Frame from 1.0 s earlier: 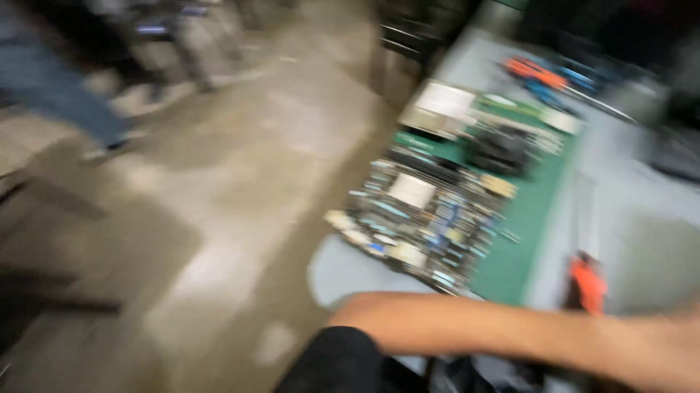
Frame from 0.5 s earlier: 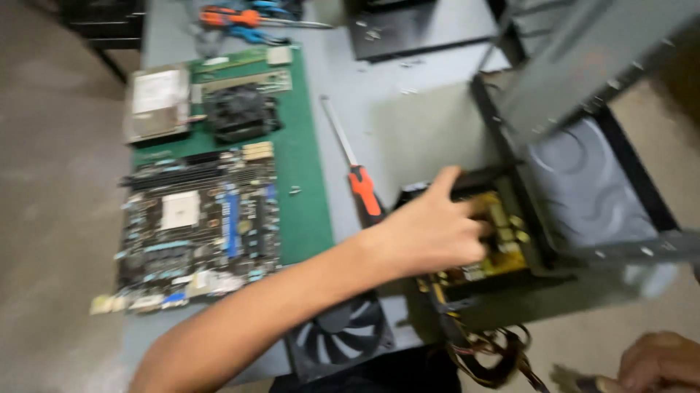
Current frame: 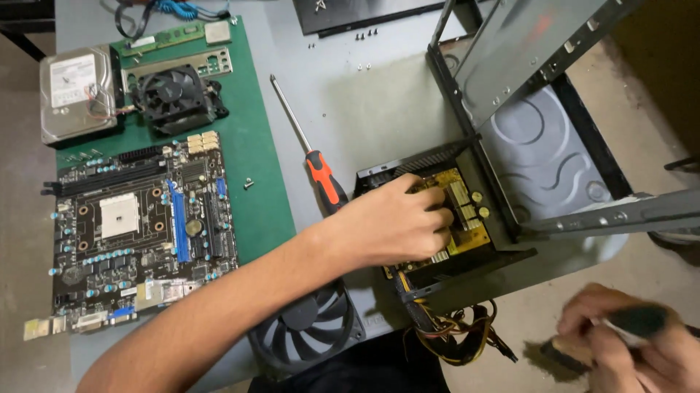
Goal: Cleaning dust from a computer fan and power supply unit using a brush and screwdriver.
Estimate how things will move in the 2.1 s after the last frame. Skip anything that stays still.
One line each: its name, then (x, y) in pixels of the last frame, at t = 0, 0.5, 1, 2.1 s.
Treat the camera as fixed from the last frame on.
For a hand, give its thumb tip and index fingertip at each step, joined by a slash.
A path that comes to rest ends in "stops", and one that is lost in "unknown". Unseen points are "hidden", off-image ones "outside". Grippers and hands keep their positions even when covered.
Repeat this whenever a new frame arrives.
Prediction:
dark green-handled brush: (591, 343) (484, 291) (487, 281) (480, 297)
left hand: (431, 218)/(417, 236) (427, 217)/(418, 231) (421, 213)/(416, 226) (442, 218)/(437, 223)
right hand: (594, 312)/(572, 324) (468, 294)/(471, 267) (469, 277)/(478, 261) (471, 292)/(474, 276)

